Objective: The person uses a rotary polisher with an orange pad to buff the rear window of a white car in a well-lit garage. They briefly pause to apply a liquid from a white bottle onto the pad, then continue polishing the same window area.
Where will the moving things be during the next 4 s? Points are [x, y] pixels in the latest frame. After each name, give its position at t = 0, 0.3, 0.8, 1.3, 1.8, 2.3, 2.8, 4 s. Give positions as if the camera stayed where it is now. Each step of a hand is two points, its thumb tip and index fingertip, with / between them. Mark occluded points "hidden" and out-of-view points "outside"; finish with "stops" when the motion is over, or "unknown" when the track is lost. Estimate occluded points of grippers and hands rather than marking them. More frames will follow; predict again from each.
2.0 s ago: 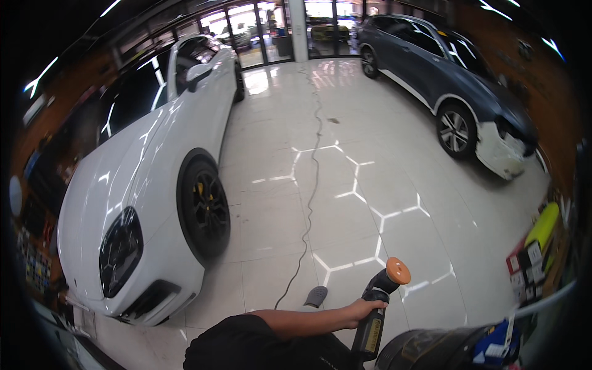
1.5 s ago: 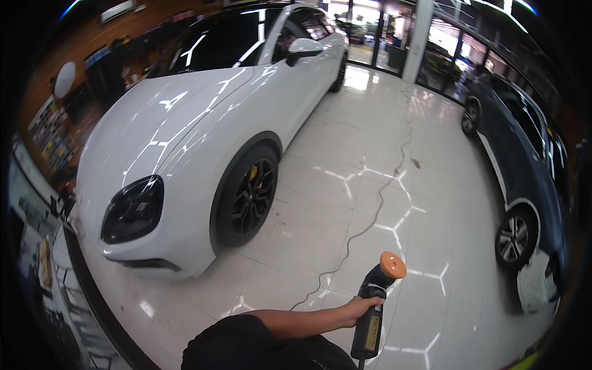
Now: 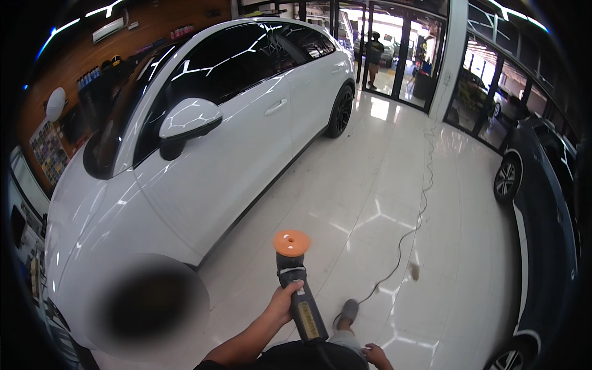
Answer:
black rotary polisher with orange pad: [298, 289] [322, 239] [333, 154] [349, 101] [329, 62] [327, 57] [380, 59] [389, 99]
left hand: [300, 281]/[302, 285] [318, 227]/[324, 234] [331, 146]/[337, 155] [349, 103]/[346, 107] [313, 113]/[306, 114] [313, 82]/[306, 74] [333, 75]/[326, 70] [330, 85]/[324, 82]
right hand: [363, 349]/[368, 345] [384, 267]/[385, 263] [352, 159]/[343, 170] [359, 101]/[350, 107] [333, 64]/[328, 65] [338, 63]/[328, 60] [378, 61]/[380, 63] [390, 96]/[387, 99]

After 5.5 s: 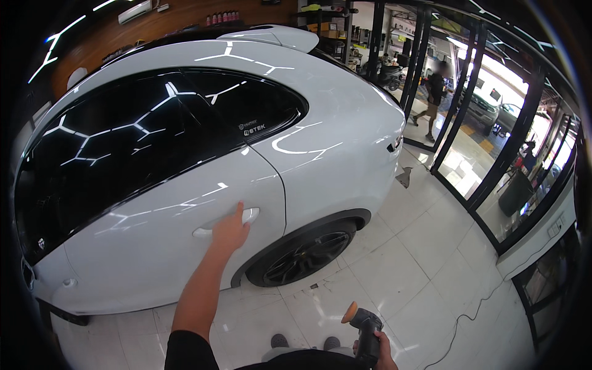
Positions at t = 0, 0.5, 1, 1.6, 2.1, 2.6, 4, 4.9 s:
black rotary polisher with orange pad: [366, 335] [394, 345] [388, 344] [386, 340] [384, 335] [351, 329] [170, 268] [78, 159]
left hand: [247, 226]/[239, 202] [270, 230]/[260, 204] [242, 229]/[233, 204] [256, 349]/[253, 338] [291, 357]/[278, 353] outside [183, 351]/[178, 344] [72, 161]/[78, 150]
right hand: [377, 330]/[362, 334] [406, 340]/[393, 340] [399, 339]/[387, 340] [395, 334]/[385, 336] [392, 327]/[380, 329] [353, 327]/[349, 332] [176, 305]/[189, 261] [96, 189]/[94, 154]

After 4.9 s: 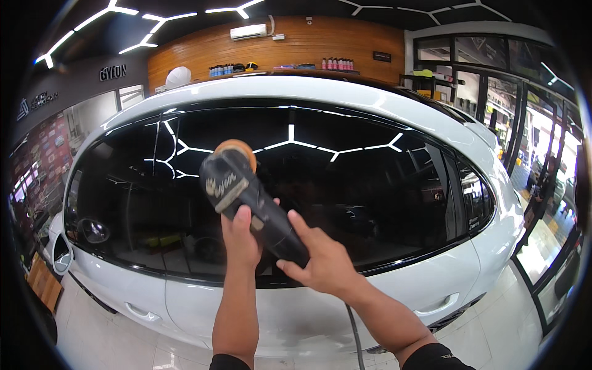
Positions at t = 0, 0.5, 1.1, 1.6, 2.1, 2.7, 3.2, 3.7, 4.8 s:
black rotary polisher with orange pad: [252, 205] [414, 247] [257, 264] [210, 207] [218, 177] [225, 174] [402, 196] [407, 195] [328, 176]
left hand: [245, 208]/[247, 186] [427, 269]/[400, 237] [268, 287]/[220, 245] [202, 194]/[180, 152] [191, 134]/[188, 111] [195, 132]/[191, 108] [419, 167]/[410, 132] [418, 167]/[412, 133] [336, 145]/[313, 106]
right hand: [283, 266]/[292, 211] [402, 304]/[427, 270] [305, 315]/[299, 267] [250, 279]/[249, 224] [243, 242]/[251, 186] [246, 243]/[255, 186] [397, 257]/[415, 220] [396, 260]/[412, 219] [347, 242]/[364, 193]

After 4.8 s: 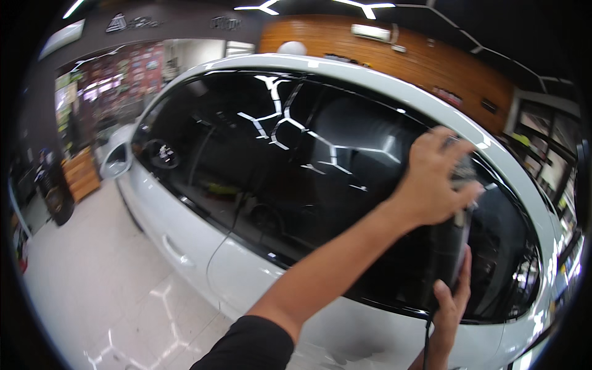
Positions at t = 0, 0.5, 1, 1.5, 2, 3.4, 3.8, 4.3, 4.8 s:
black rotary polisher with orange pad: [451, 217] [356, 165] [301, 255] [351, 301] [475, 331] [513, 294] [499, 308] [496, 309] [514, 281]
left hand: [472, 192]/[467, 146] [356, 112]/[344, 84] [286, 252]/[272, 208] [330, 312]/[312, 267] [478, 344]/[481, 311] [520, 294]/[534, 262] [509, 311]/[525, 280] [508, 310]/[524, 281] [530, 269]/[538, 234]
right hand: [439, 284]/[465, 244] [361, 229]/[391, 184] [328, 316]/[333, 276] [373, 348]/[377, 317] [473, 369]/[488, 341] [492, 342]/[506, 312] [475, 356]/[491, 327] [470, 356]/[486, 329] [491, 326]/[502, 299]

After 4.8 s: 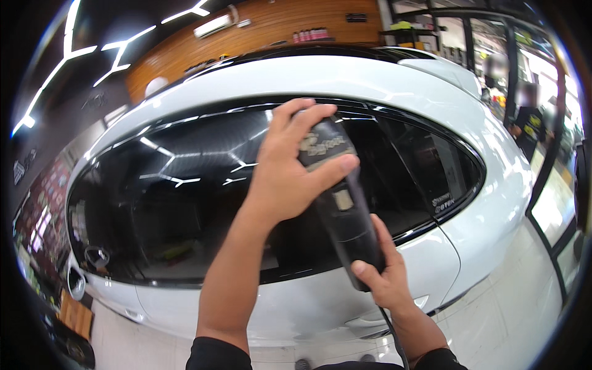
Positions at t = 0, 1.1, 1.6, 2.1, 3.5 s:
black rotary polisher with orange pad: [340, 194] [303, 195] [232, 198] [251, 198] [111, 206]
left hand: [348, 165]/[327, 111] [306, 166]/[288, 112] [223, 165]/[210, 117] [244, 162]/[236, 111] [97, 184]/[93, 161]
right hand: [350, 266]/[370, 215] [313, 268]/[340, 219] [252, 266]/[284, 218] [262, 262]/[297, 218] [127, 247]/[144, 212]

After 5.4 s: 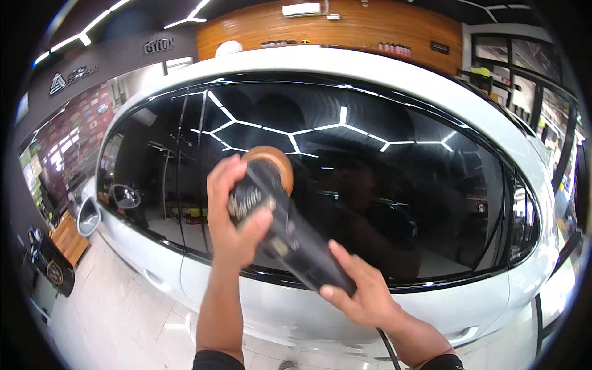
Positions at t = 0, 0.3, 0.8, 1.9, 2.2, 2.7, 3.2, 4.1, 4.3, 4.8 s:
black rotary polisher with orange pad: [285, 227] [243, 222] [368, 227] [366, 227] [407, 225] [435, 222] [412, 214] [424, 215] [436, 216] [359, 222]
left hand: [268, 206]/[242, 161] [224, 205]/[203, 162] [380, 224]/[376, 163] [389, 229]/[381, 169] [436, 215]/[433, 157] [455, 215]/[456, 161] [432, 203]/[407, 148] [445, 195]/[438, 148] [457, 198]/[455, 153] [363, 200]/[346, 155]
right hand: [322, 290]/[333, 238] [285, 284]/[297, 233] [363, 294]/[382, 258] [375, 295]/[392, 255] [410, 284]/[421, 249] [428, 288]/[434, 251] [404, 303]/[423, 250] [414, 302]/[432, 252] [425, 298]/[439, 253] [369, 302]/[387, 250]

